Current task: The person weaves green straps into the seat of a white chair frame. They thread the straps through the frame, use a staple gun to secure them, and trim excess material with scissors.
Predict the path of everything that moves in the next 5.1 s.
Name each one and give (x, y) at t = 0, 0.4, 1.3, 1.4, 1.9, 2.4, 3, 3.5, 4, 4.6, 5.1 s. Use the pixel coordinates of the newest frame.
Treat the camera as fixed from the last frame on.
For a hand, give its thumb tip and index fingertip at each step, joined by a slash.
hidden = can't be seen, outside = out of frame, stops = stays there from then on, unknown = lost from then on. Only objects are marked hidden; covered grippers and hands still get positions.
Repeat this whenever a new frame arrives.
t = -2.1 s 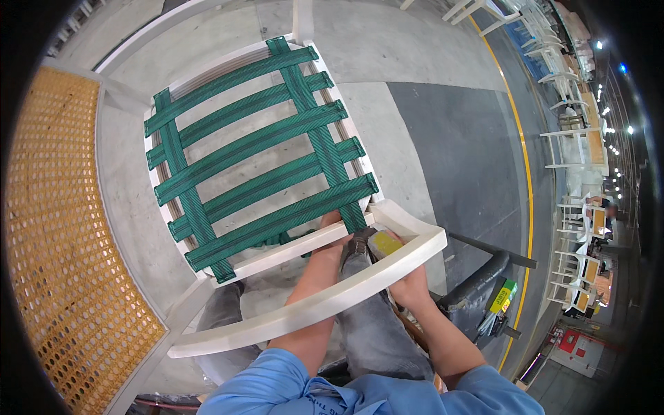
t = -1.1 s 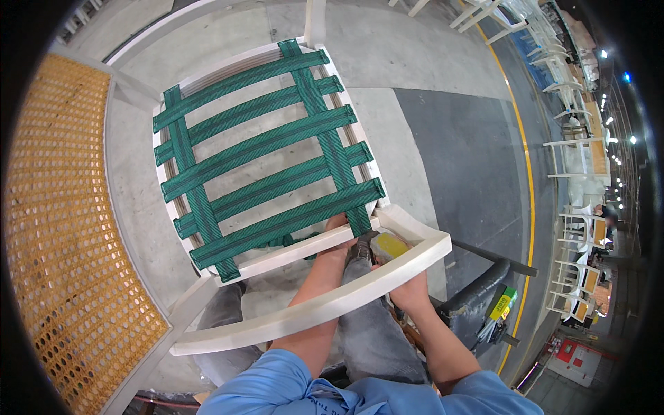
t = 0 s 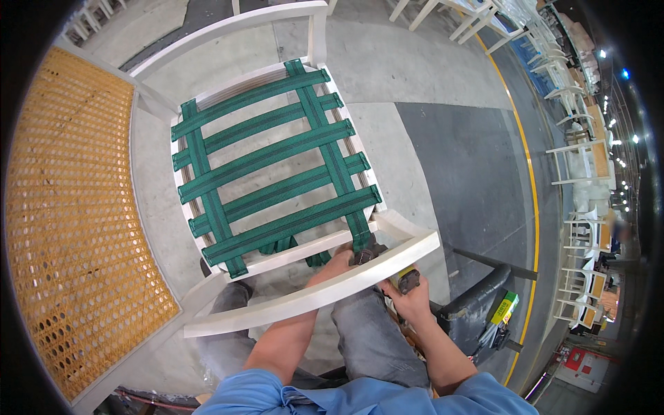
yellow pneumatic staple gun: (396, 272) (392, 263) (383, 248) (383, 248) (409, 284) (523, 319) (492, 335) stops
red and white handled scissors: hidden hidden hidden hidden hidden (462, 362) (462, 362) (458, 362) (476, 350) (386, 245) (390, 240)
long green webbing strap: (316, 257) (343, 237) (340, 235) (341, 235) (343, 237) (338, 257) (336, 263) (323, 266) (339, 267) stops
left hand: (362, 268)/(356, 266) (344, 205)/(355, 216) (344, 203)/(354, 211) (345, 203)/(355, 211) (348, 204)/(356, 211) (352, 242)/(339, 215) (353, 237)/(340, 206) (343, 232)/(326, 211) (333, 213)/(340, 208) (329, 226)/(334, 214) (328, 222)/(336, 214)
right hand: (380, 284)/(394, 265) (381, 275)/(389, 257) (373, 266)/(383, 240) (373, 267)/(382, 241) (388, 288)/(398, 266) (519, 301)/(511, 299) (477, 340)/(475, 341) (452, 366)/(468, 354) (461, 354)/(479, 329) (382, 258)/(387, 231) (388, 248)/(385, 226)

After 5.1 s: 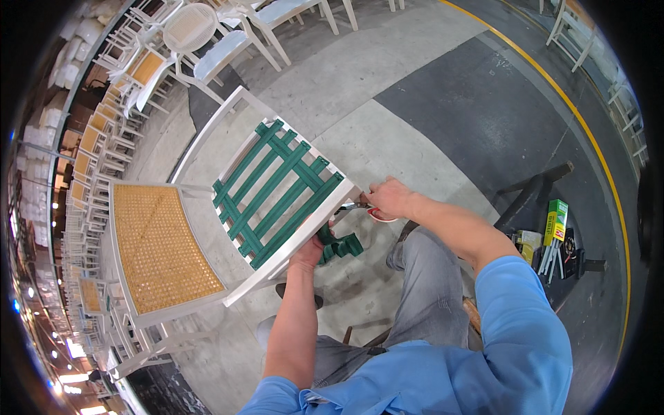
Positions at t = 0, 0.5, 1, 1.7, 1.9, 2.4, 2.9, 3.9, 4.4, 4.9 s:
white armchair frame with cane back: (252, 207) (252, 207) (252, 207) (253, 228) (252, 232) (234, 239) (232, 237) (255, 232) stops
red and white handled scissors: (366, 207) (358, 213) (503, 268) (534, 318) (534, 318) hidden hidden hidden hidden hidden
long green webbing strap: (337, 245) (338, 246) (339, 266) (323, 281) (325, 290) (329, 302) (321, 270) (314, 256) (305, 255) (309, 240)
left hand: (307, 214)/(316, 208) (309, 218)/(316, 211) (280, 269)/(285, 261) (293, 272)/(291, 264) (301, 282)/(300, 272) (324, 299)/(325, 288) (311, 263)/(317, 253) (349, 308)/(349, 299) (279, 224)/(289, 221) (273, 217)/(280, 216)
right hand: (376, 214)/(365, 200) (364, 222)/(354, 204) (491, 275)/(506, 253) (541, 289)/(549, 280) (508, 242)/(511, 226) (329, 257)/(329, 242) (335, 252)/(337, 241) (301, 239)/(311, 240) (289, 226)/(292, 231) (281, 203)/(297, 201)

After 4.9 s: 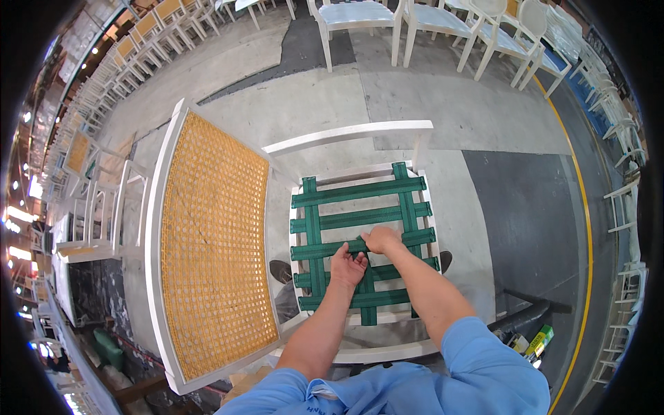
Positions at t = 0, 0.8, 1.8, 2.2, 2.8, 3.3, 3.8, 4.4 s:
long green webbing strap: (366, 282) (360, 262) (361, 244) (363, 246) (362, 245) (364, 247) (369, 249) (354, 254)
left hand: (346, 241)/(352, 243) (347, 210)/(353, 209) (344, 186)/(342, 183) (347, 182)/(348, 186) (348, 186)/(347, 183) (355, 192)/(352, 176) (363, 193)/(356, 172) (340, 191)/(334, 177)
right hand: (361, 233)/(373, 237) (359, 204)/(361, 201) (355, 180)/(357, 180) (356, 186)/(357, 181) (355, 185)/(356, 182) (356, 173)/(357, 172) (365, 165)/(363, 165) (529, 347)/(526, 345)

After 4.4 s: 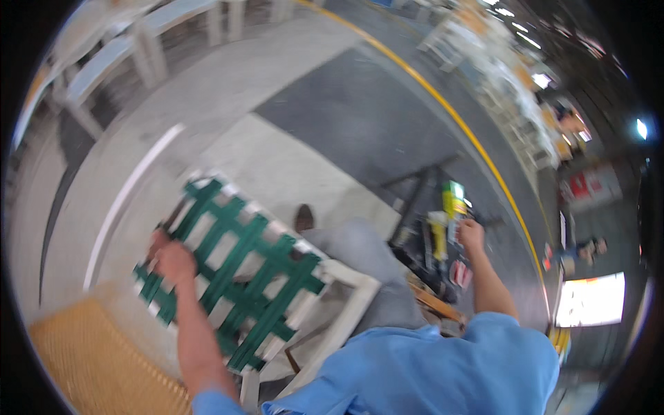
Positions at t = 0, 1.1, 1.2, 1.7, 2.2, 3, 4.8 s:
yellow pneumatic staple gun: (437, 234) (284, 168) (232, 192) (185, 220) (181, 222) (174, 228) (492, 215)
long green webbing strap: (237, 284) (217, 287) (217, 286) (215, 288) (215, 288) (215, 289) (231, 292)
left hand: (179, 245)/(166, 236) (189, 233)/(171, 222) (190, 231)/(172, 220) (190, 234)/(172, 223) (189, 234)/(172, 222) (187, 236)/(172, 225) (200, 248)/(185, 239)
right hand: (460, 222)/(456, 222) (274, 164)/(283, 161) (221, 189)/(231, 187) (169, 217)/(177, 214) (166, 219)/(175, 214) (165, 223)/(173, 219) (471, 195)/(470, 190)

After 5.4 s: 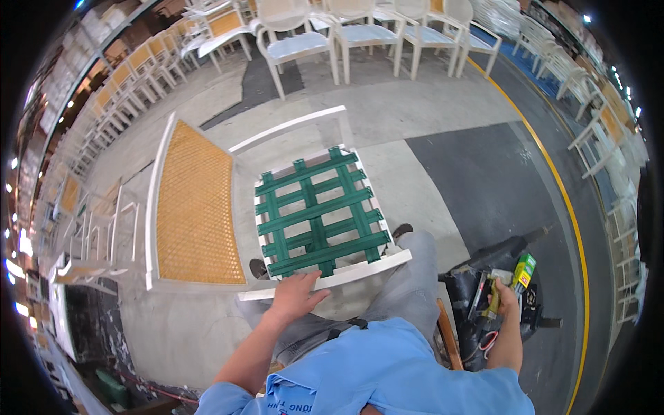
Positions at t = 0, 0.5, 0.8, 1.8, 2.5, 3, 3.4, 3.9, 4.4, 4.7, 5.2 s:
white armchair frame with cane back: (290, 221) (294, 227) (290, 236) (295, 219) (295, 219) (294, 224) (296, 223) stops
yellow pneumatic staple gun: (493, 293) (496, 317) stops
long green webbing strap: (313, 213) (313, 213) (313, 213) (327, 225) (330, 237) (330, 249) (330, 238) (329, 226) (327, 236) (328, 242) (329, 249)
left hand: (329, 294)/(319, 275) (340, 288)/(325, 280) (334, 283)/(324, 274) (343, 287)/(343, 283) (341, 297)/(334, 286) (340, 286)/(325, 281) (342, 283)/(328, 276) (344, 280)/(327, 278) (340, 279)/(328, 271) (331, 291)/(342, 292) (332, 278)/(340, 276)
right hand: (496, 276)/(491, 282) (493, 267)/(503, 258) (438, 283)/(443, 270) (356, 293)/(358, 286) (348, 297)/(355, 299) (347, 288)/(350, 282) (350, 281)/(355, 280) (356, 267)/(341, 268) (356, 266)/(344, 267) (356, 275)/(345, 277) (358, 251)/(350, 251)

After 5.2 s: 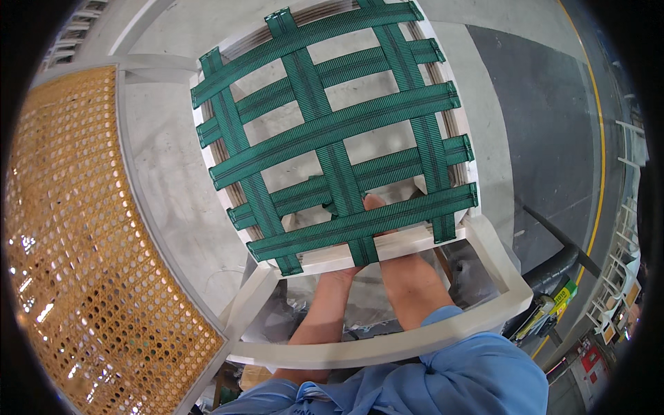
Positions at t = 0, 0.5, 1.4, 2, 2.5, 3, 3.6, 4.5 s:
yellow pneumatic staple gun: (537, 314) (537, 314) (522, 329) (500, 295) (436, 253) (435, 251) (430, 257) (436, 250)
long green webbing strap: (335, 164) (332, 167) (330, 124) (350, 134) (359, 129) (362, 125) (358, 126) (362, 168)
left hand: (344, 223)/(357, 219) (337, 217)/(349, 212) (354, 167)/(363, 166) (375, 172)/(380, 173) (374, 174)/(382, 172) (377, 174)/(383, 175) (382, 185)/(390, 181) (369, 201)/(378, 207)
right hand: (383, 169)/(369, 166) (384, 178)/(373, 176) (523, 327)/(527, 321) (485, 306)/(505, 275) (425, 275)/(437, 236) (418, 274)/(434, 233) (413, 281)/(433, 240) (420, 274)/(437, 234)

